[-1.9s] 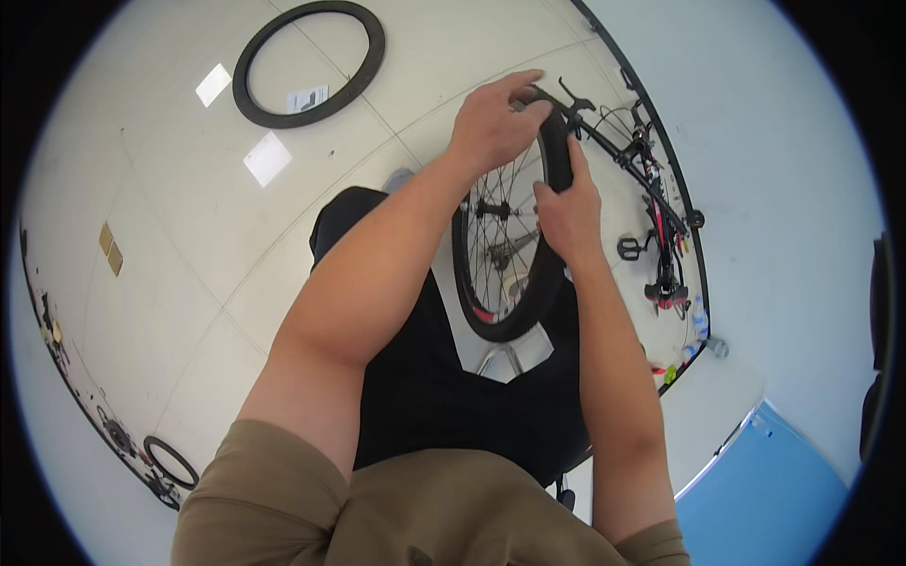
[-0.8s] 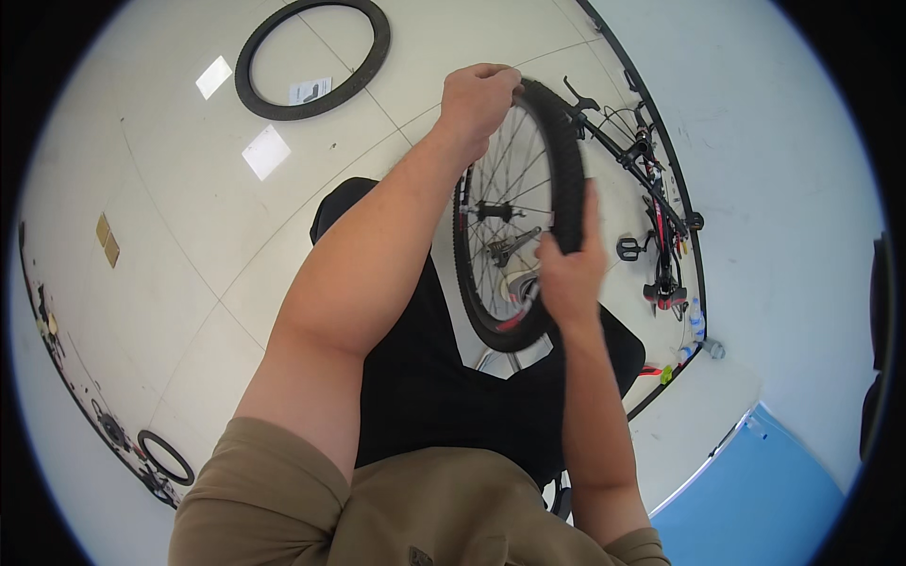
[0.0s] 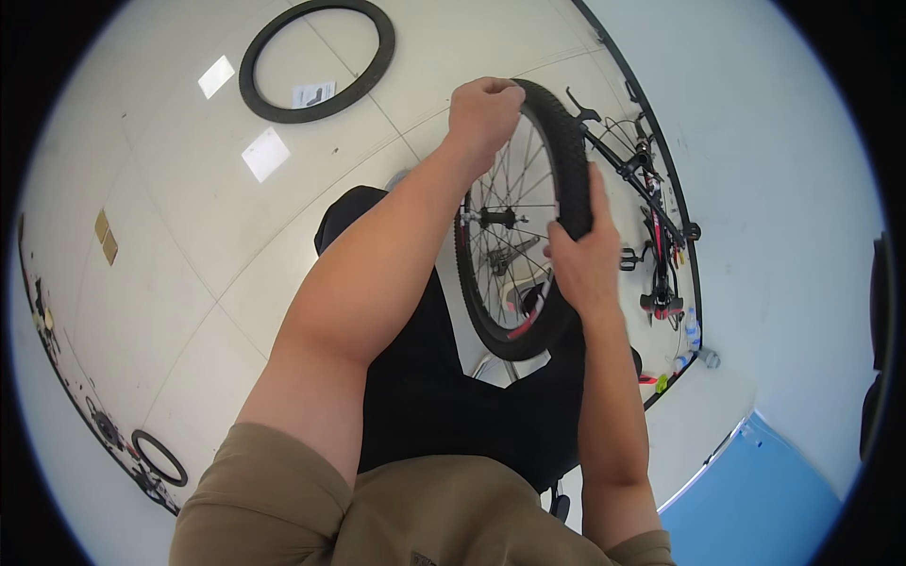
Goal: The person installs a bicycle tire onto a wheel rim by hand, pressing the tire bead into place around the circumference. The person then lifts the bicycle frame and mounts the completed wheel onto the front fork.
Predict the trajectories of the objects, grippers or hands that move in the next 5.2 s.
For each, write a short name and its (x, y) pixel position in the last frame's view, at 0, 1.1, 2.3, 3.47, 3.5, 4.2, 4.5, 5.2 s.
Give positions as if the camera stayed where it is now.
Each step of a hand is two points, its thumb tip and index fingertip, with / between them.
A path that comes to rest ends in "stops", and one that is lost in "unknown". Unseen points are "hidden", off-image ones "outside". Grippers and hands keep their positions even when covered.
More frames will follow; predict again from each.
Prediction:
bicycle front wheel with black knobby tire: (518, 218) (526, 198) (515, 205) (533, 193) (536, 191) (521, 198) (523, 197) (514, 217)
left hand: (522, 93)/(522, 93) (549, 112)/(533, 89) (529, 90)/(514, 78) (523, 77)/(511, 68) (523, 76)/(511, 67) (518, 76)/(510, 68) (512, 72)/(505, 64) (556, 215)/(525, 178)
right hand: (565, 223)/(597, 163) (551, 244)/(595, 207) (537, 236)/(580, 193) (572, 222)/(612, 181) (576, 220)/(618, 178) (548, 226)/(585, 184) (559, 219)/(596, 180) (522, 265)/(567, 232)

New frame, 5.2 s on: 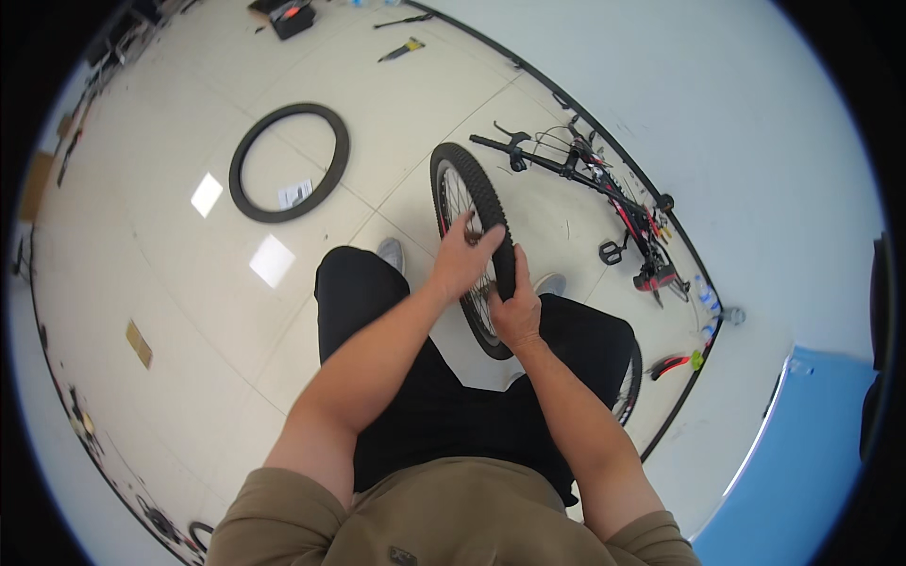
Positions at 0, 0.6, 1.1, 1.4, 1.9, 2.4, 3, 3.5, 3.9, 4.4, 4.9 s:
bicycle front wheel with black knobby tire: (473, 248) (477, 265) (484, 270) (481, 265) (470, 257) (464, 268) (464, 275) (465, 272) (468, 272) (463, 281) (460, 272)
left hand: (502, 232)/(475, 214) (443, 247)/(459, 262) (463, 219)/(464, 235) (461, 224)/(457, 235) (450, 187)/(450, 208) (444, 242)/(443, 253) (451, 243)/(444, 259) (454, 234)/(449, 247) (453, 210)/(455, 237) (452, 251)/(437, 246) (450, 238)/(434, 235)
right hand: (494, 285)/(520, 244) (445, 320)/(483, 276) (440, 306)/(475, 264) (441, 299)/(472, 264) (429, 312)/(464, 274) (431, 322)/(442, 296) (427, 319)/(440, 299) (431, 311)/(450, 290) (436, 334)/(456, 302) (424, 321)/(444, 291) (428, 326)/(454, 287)

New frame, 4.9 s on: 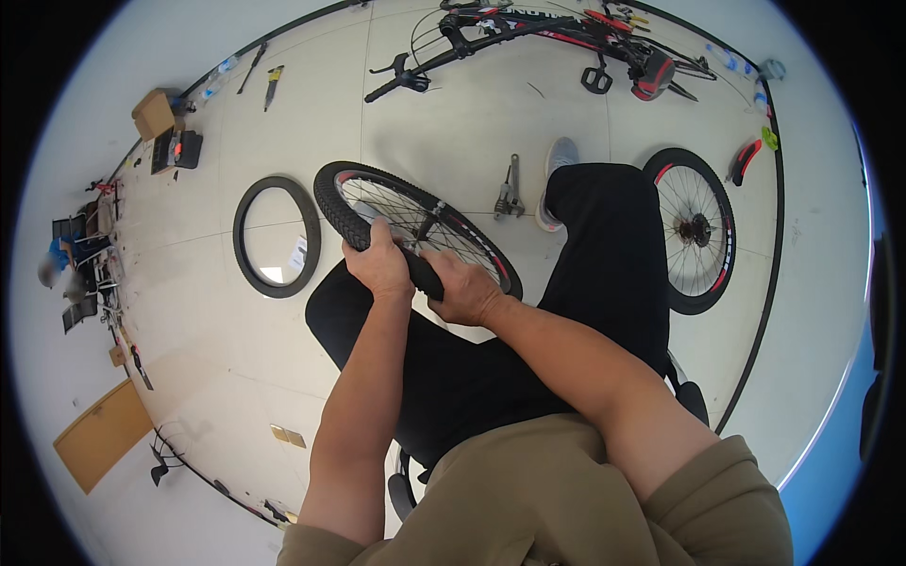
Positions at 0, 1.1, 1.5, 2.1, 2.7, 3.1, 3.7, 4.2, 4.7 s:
left hand: (381, 217)/(373, 223) (384, 240)/(384, 243) (368, 212)/(361, 219) (385, 215)/(366, 217) (340, 175)/(335, 187) (402, 231)/(402, 233) (387, 223)/(392, 228) (365, 200)/(369, 210) (380, 206)/(356, 202)
right hand: (431, 297)/(423, 251) (427, 307)/(422, 255) (424, 298)/(420, 252) (420, 288)/(430, 266) (444, 284)/(446, 243) (424, 288)/(415, 244) (417, 287)/(415, 249) (401, 281)/(396, 228) (428, 284)/(420, 247)

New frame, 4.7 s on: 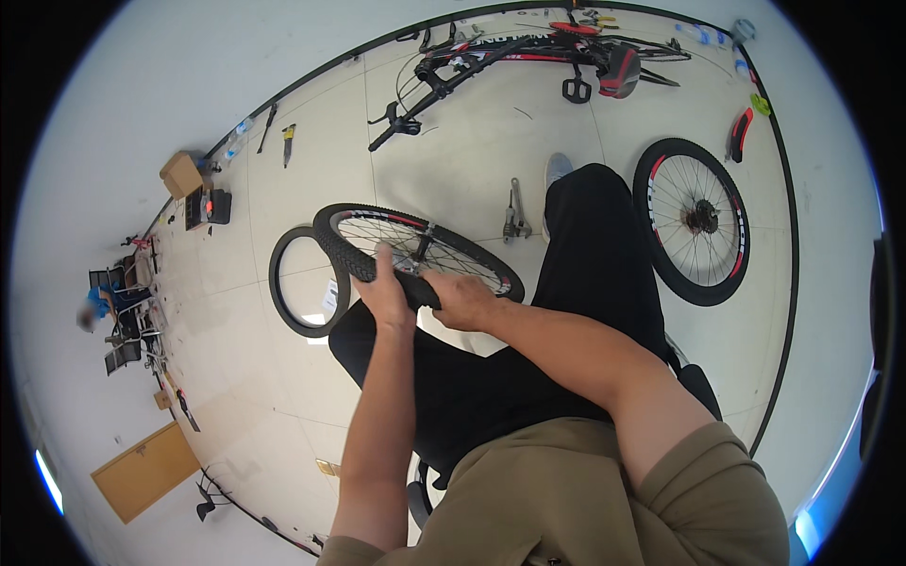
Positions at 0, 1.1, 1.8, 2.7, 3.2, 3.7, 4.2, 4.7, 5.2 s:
bicycle front wheel with black knobby tire: (419, 255) (420, 253) (424, 264) (423, 260) (414, 256) (423, 271) (421, 261) (413, 259) (425, 273)
left hand: (382, 246)/(365, 245) (358, 227)/(359, 234) (397, 265)/(405, 268) (379, 255)/(396, 265) (393, 258)/(386, 260) (398, 275)/(403, 280) (396, 256)/(401, 259) (357, 245)/(370, 247) (395, 276)/(384, 273)
right hand: (437, 311)/(426, 278) (415, 296)/(399, 252) (433, 313)/(416, 279) (413, 309)/(404, 267) (452, 311)/(446, 286) (445, 319)/(437, 288) (439, 309)/(439, 285) (449, 307)/(450, 290) (438, 328)/(434, 293)

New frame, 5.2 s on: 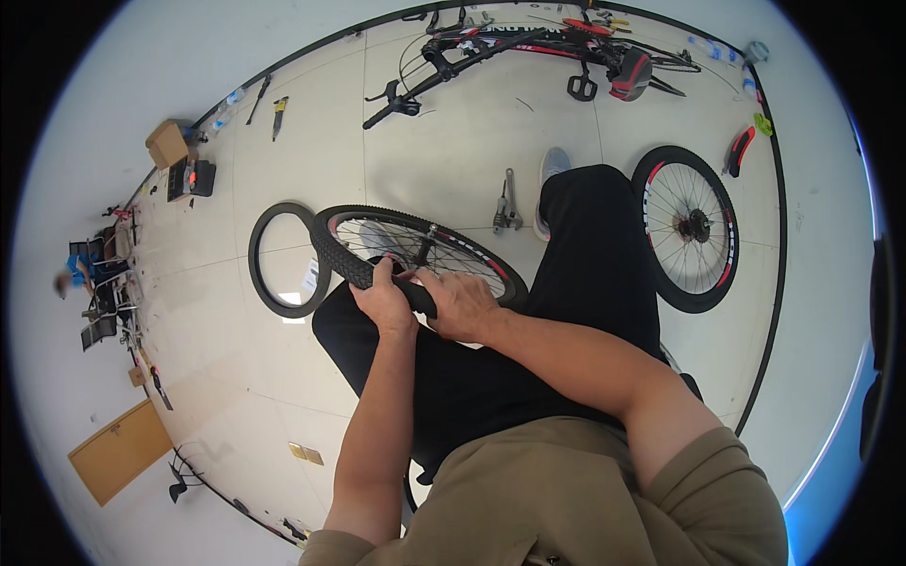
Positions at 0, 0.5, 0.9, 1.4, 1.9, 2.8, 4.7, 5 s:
left hand: (388, 258)/(375, 254) (371, 243)/(365, 248) (333, 222)/(334, 224) (389, 260)/(393, 261) (388, 249)/(393, 255) (370, 248)/(374, 251) (394, 264)/(393, 265) (384, 256)/(385, 257)
right hand: (428, 315)/(426, 279) (415, 301)/(419, 277) (440, 304)/(441, 274) (431, 319)/(431, 289) (424, 307)/(433, 278) (435, 319)/(434, 293) (424, 316)/(421, 287) (413, 306)/(413, 279)

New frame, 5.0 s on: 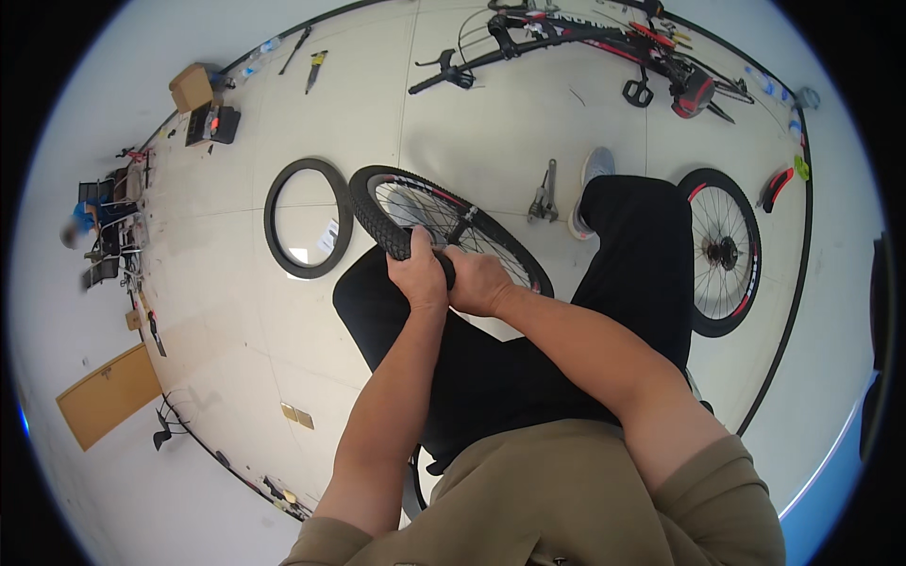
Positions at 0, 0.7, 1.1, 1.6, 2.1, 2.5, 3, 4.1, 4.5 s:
left hand: (417, 230)/(416, 231) (430, 233)/(422, 232) (421, 236)/(426, 239) (383, 194)/(397, 208) (429, 226)/(424, 229) (437, 229)/(429, 232) (425, 205)/(422, 211) (440, 238)/(442, 245) (422, 223)/(426, 232)
right hand: (440, 287)/(443, 259) (456, 296)/(453, 263) (449, 306)/(457, 272) (414, 272)/(423, 236) (465, 294)/(457, 262) (454, 297)/(461, 264) (442, 273)/(458, 247) (458, 304)/(475, 285) (446, 293)/(463, 263)

